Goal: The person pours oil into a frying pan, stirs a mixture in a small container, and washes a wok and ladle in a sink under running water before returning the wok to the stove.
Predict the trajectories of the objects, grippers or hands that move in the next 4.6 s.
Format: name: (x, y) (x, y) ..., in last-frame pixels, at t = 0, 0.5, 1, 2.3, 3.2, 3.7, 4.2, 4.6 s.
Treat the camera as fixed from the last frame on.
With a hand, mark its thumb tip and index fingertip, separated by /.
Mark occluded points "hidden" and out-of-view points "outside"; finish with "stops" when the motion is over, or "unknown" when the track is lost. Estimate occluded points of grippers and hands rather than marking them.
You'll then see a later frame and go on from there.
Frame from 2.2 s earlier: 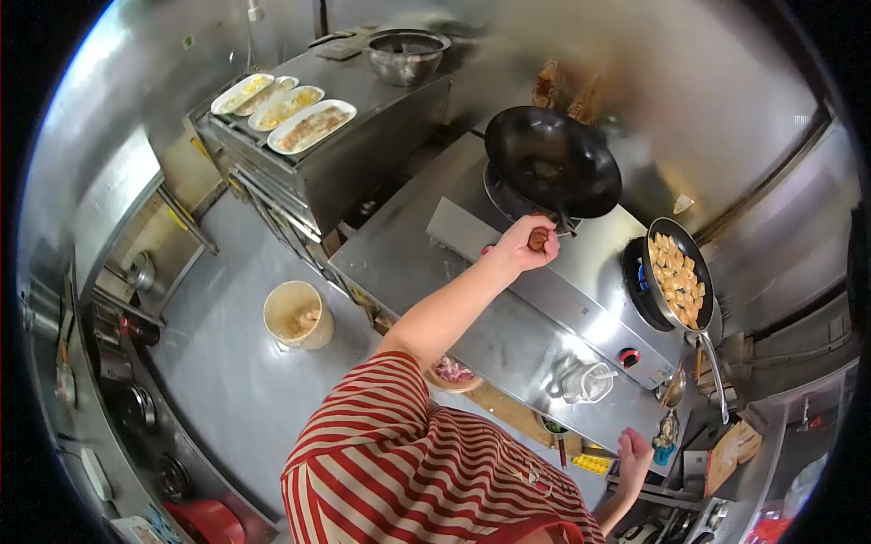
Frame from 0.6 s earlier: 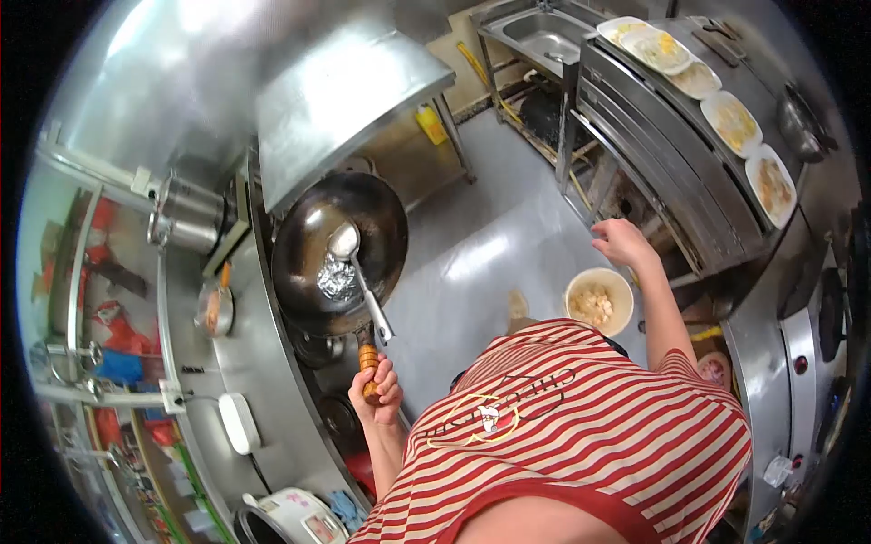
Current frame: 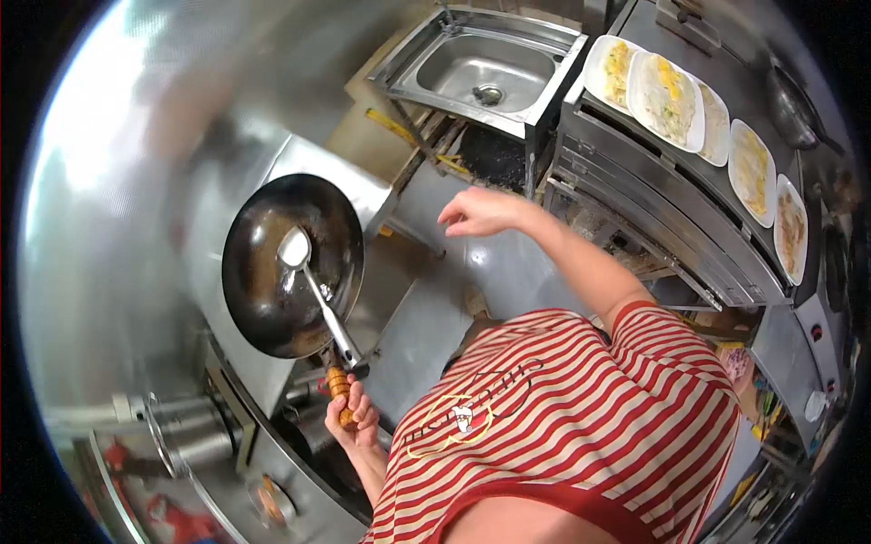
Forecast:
black wok with wooden handle: (293, 265) (350, 72) (367, 48) (374, 49) stops
long steel wok ladle: (318, 295) (356, 97) (368, 67) stops
steel wool scrubber: (480, 92) (480, 92) (481, 94) (518, 68) stops
left hand: (338, 398)/(349, 379) (324, 160)/(343, 154) (345, 103)/(365, 97) (345, 102)/(365, 97) (345, 100)/(355, 104) (347, 96)/(360, 97) stops
right hand: (451, 235)/(444, 222) (489, 79)/(491, 83) (490, 108)/(491, 98) (512, 90)/(509, 85) (478, 106)/(475, 97) (492, 109)/(492, 105) (496, 112)/(498, 110) (485, 110)/(486, 102)

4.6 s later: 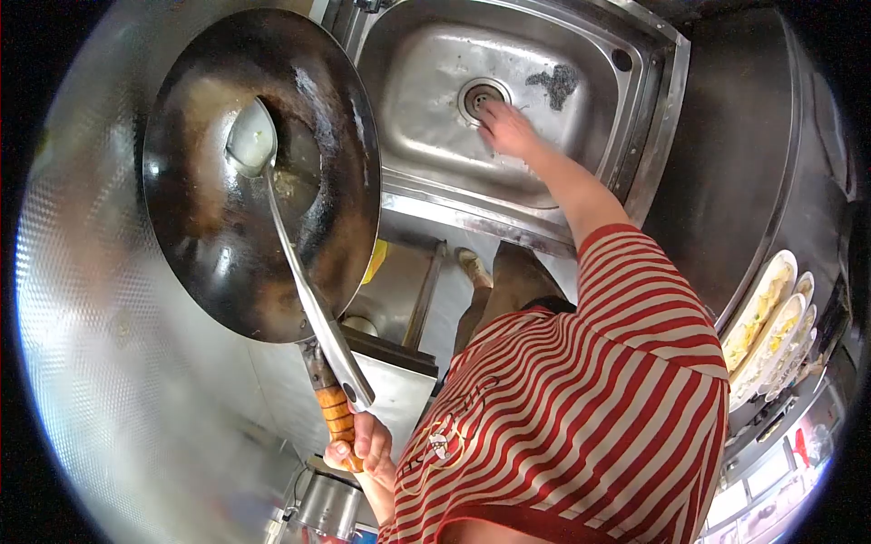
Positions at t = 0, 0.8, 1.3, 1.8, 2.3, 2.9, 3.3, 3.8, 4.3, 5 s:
black wok with wooden handle: (261, 175) (267, 175) (268, 175) (278, 179) (290, 169) (281, 174) (327, 180) (444, 185) (442, 140) (394, 127)
long steel wok ladle: (287, 248) (291, 247) (295, 248) (298, 245) (310, 244) (310, 263) (355, 240) (413, 194) (445, 154) (498, 113)
clump of food scraps: (498, 142) (485, 153) (525, 165) (525, 165) (493, 185) (439, 191) (526, 276) (569, 449) (639, 407) hidden
left hand: (340, 447)/(351, 400) (337, 447)/(349, 403) (337, 448)/(349, 403) (335, 450)/(349, 403) (335, 449)/(349, 406) (335, 455)/(358, 414) (331, 441)/(358, 421) (367, 362)/(378, 353) (359, 292)/(381, 285) (280, 249)/(286, 231)
right hand: (483, 136)/(481, 115) (479, 155)/(483, 146) (515, 113)/(515, 109) (524, 137)/(524, 132) (465, 176)/(488, 181) (408, 177)/(423, 180) (530, 219)/(525, 256) (580, 415)/(569, 430) (651, 402)/(643, 404) (670, 391)/(661, 394)

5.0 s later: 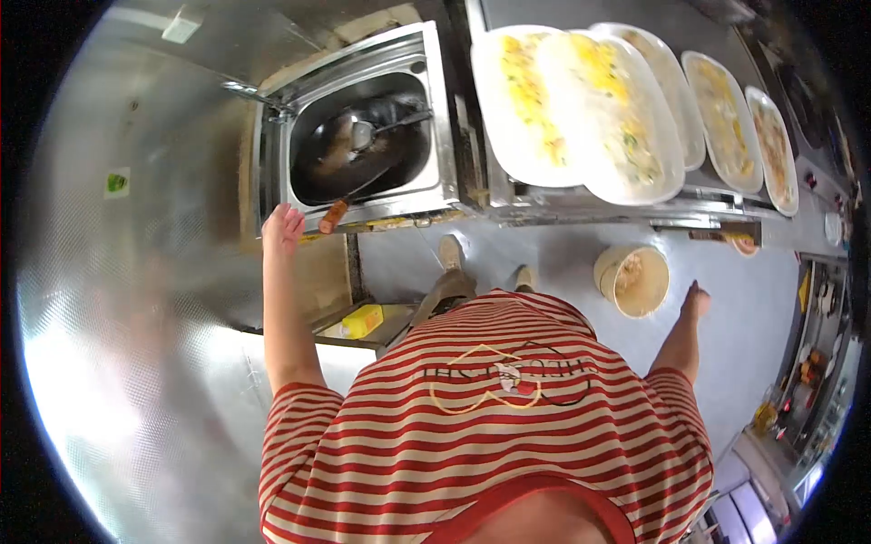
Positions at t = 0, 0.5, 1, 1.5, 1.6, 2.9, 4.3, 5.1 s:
long steel wok ladle: (389, 126) (389, 126) (389, 126) (389, 126) (389, 126) (389, 126) (350, 142) (361, 156)
chrome faucet lever: (276, 118) (280, 122) (289, 130) (301, 128) stops
left hand: (281, 203)/(287, 204) (283, 120)/(281, 133) (280, 128)/(301, 125) (304, 96)/(316, 91) (282, 100)/(303, 94) (323, 96)/(326, 91) (339, 143)/(348, 137) (349, 150)/(356, 152)
right hand: (695, 283)/(691, 294) (729, 334)/(731, 338) outside (294, 90)/(298, 99) (294, 86)/(298, 95) (369, 97)/(384, 98) (429, 102)/(436, 107) (382, 103)/(394, 100)

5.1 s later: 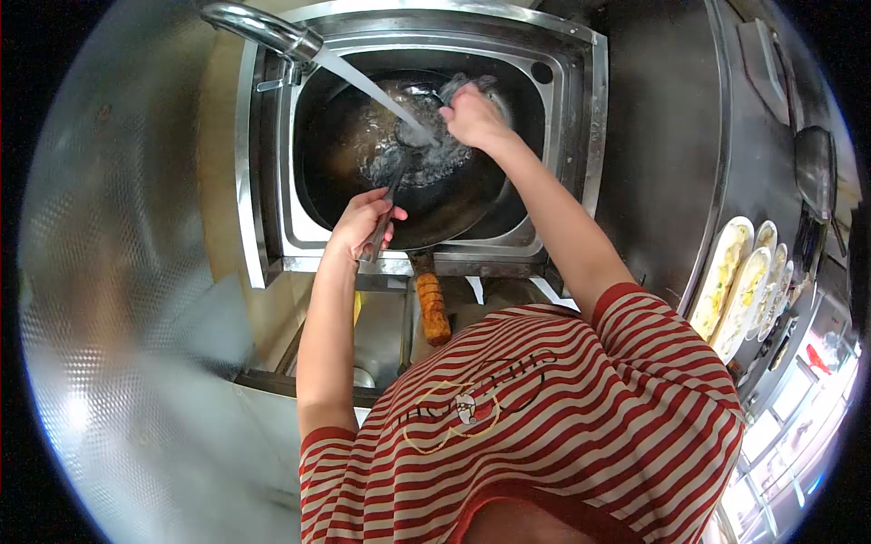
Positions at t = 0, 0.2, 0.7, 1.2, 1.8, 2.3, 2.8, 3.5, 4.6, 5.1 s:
long steel wok ladle: (392, 189) (389, 191) (378, 202) (363, 178) (365, 188) (361, 228) (364, 221) (380, 217) (273, 232) (266, 228)
steel wool scrubber: (460, 87) (412, 130) (397, 144) (421, 167) (383, 166) (414, 146) (428, 122) (402, 202) (445, 131) (419, 79)
left hand: (388, 201)/(390, 189) (385, 203)/(392, 192) (375, 210)/(383, 206) (344, 244)/(338, 217) (342, 238)/(339, 227) (334, 304)/(327, 275) (345, 309)/(333, 282) (454, 303)/(393, 279) (369, 290)/(353, 283) (369, 290)/(350, 282)
right hand: (443, 111)/(458, 104) (412, 135)/(411, 123) (386, 167)/(376, 158) (431, 183)/(420, 167) (395, 173)/(391, 166) (408, 147)/(416, 140) (419, 112)/(421, 116) (400, 208)/(401, 201) (456, 136)/(451, 133) (411, 109)/(399, 88)

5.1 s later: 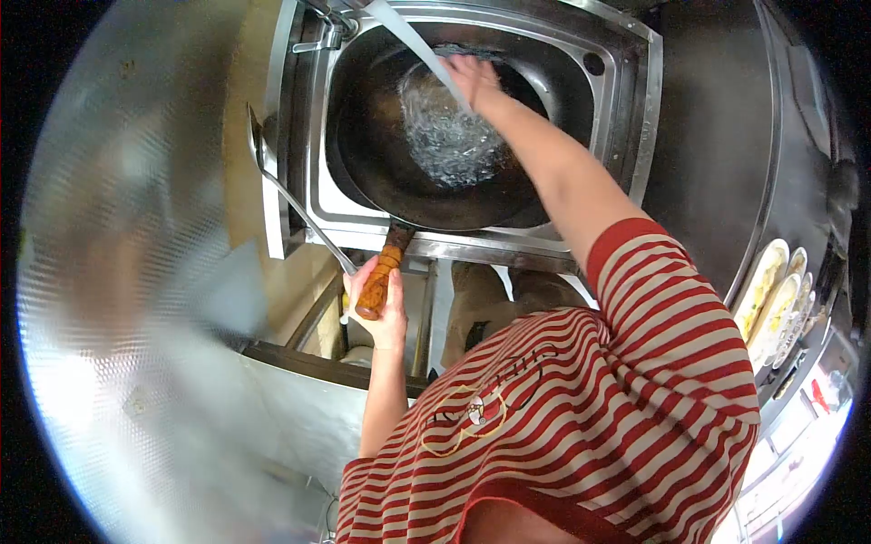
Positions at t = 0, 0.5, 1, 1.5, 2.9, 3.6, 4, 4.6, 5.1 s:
black wok with wooden handle: (442, 137) (442, 142) (444, 138) (442, 135) (447, 138) (460, 141) stops
long steel wok ladle: (288, 197) (296, 200) (300, 196) (307, 198) (342, 189) (420, 148) (469, 40) hidden hidden
steel wool scrubber: (463, 56) (362, 118) (385, 177) (442, 78) (432, 198) (544, 85) hidden hidden hidden
left hand: (396, 271)/(375, 261) (395, 271)/(376, 260) (400, 272)/(382, 262) (397, 273)/(380, 265) (391, 286)/(378, 265) (425, 142)/(438, 131) (441, 32)/(451, 50) (384, 23)/(399, 33) (403, 38)/(425, 48)
right hand: (452, 86)/(441, 64) (377, 129)/(356, 104) (401, 187)/(401, 174) (424, 81)/(441, 73) (455, 206)/(433, 197) (527, 122)/(526, 111) (453, 38)/(436, 50) (402, 60)/(401, 67) (416, 76)/(402, 83)

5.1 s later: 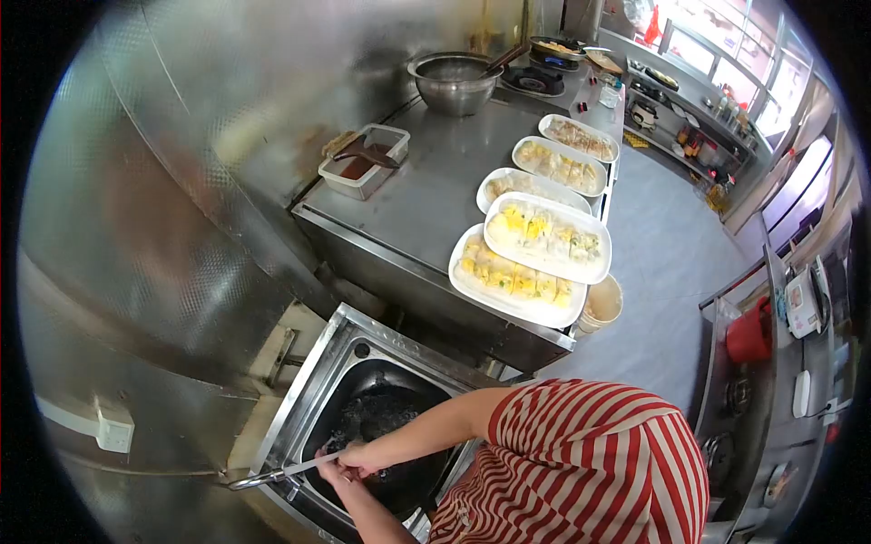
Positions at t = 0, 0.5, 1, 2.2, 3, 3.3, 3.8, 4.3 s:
black wok with wooden handle: (385, 446) (385, 446) (385, 446) (427, 451) (641, 313) (655, 288) (645, 266) (655, 243)
long steel wok ladle: hidden (393, 457) (472, 372) (669, 268) (709, 262) (706, 252) (690, 200) (679, 147)
left hand: (313, 449)/(324, 441) (315, 486)/(300, 488) (403, 503)/(397, 509) (329, 387)/(321, 387) (663, 247)/(657, 253) (668, 228)/(665, 230) (636, 214)/(637, 217) (640, 202)/(639, 202)
right hand: (333, 460)/(334, 468) (418, 464)/(417, 465) (566, 374)/(547, 350) (678, 296)/(677, 292) (721, 282)/(716, 282) (721, 271)/(715, 267) (705, 211)/(700, 210) (693, 158)/(691, 161)

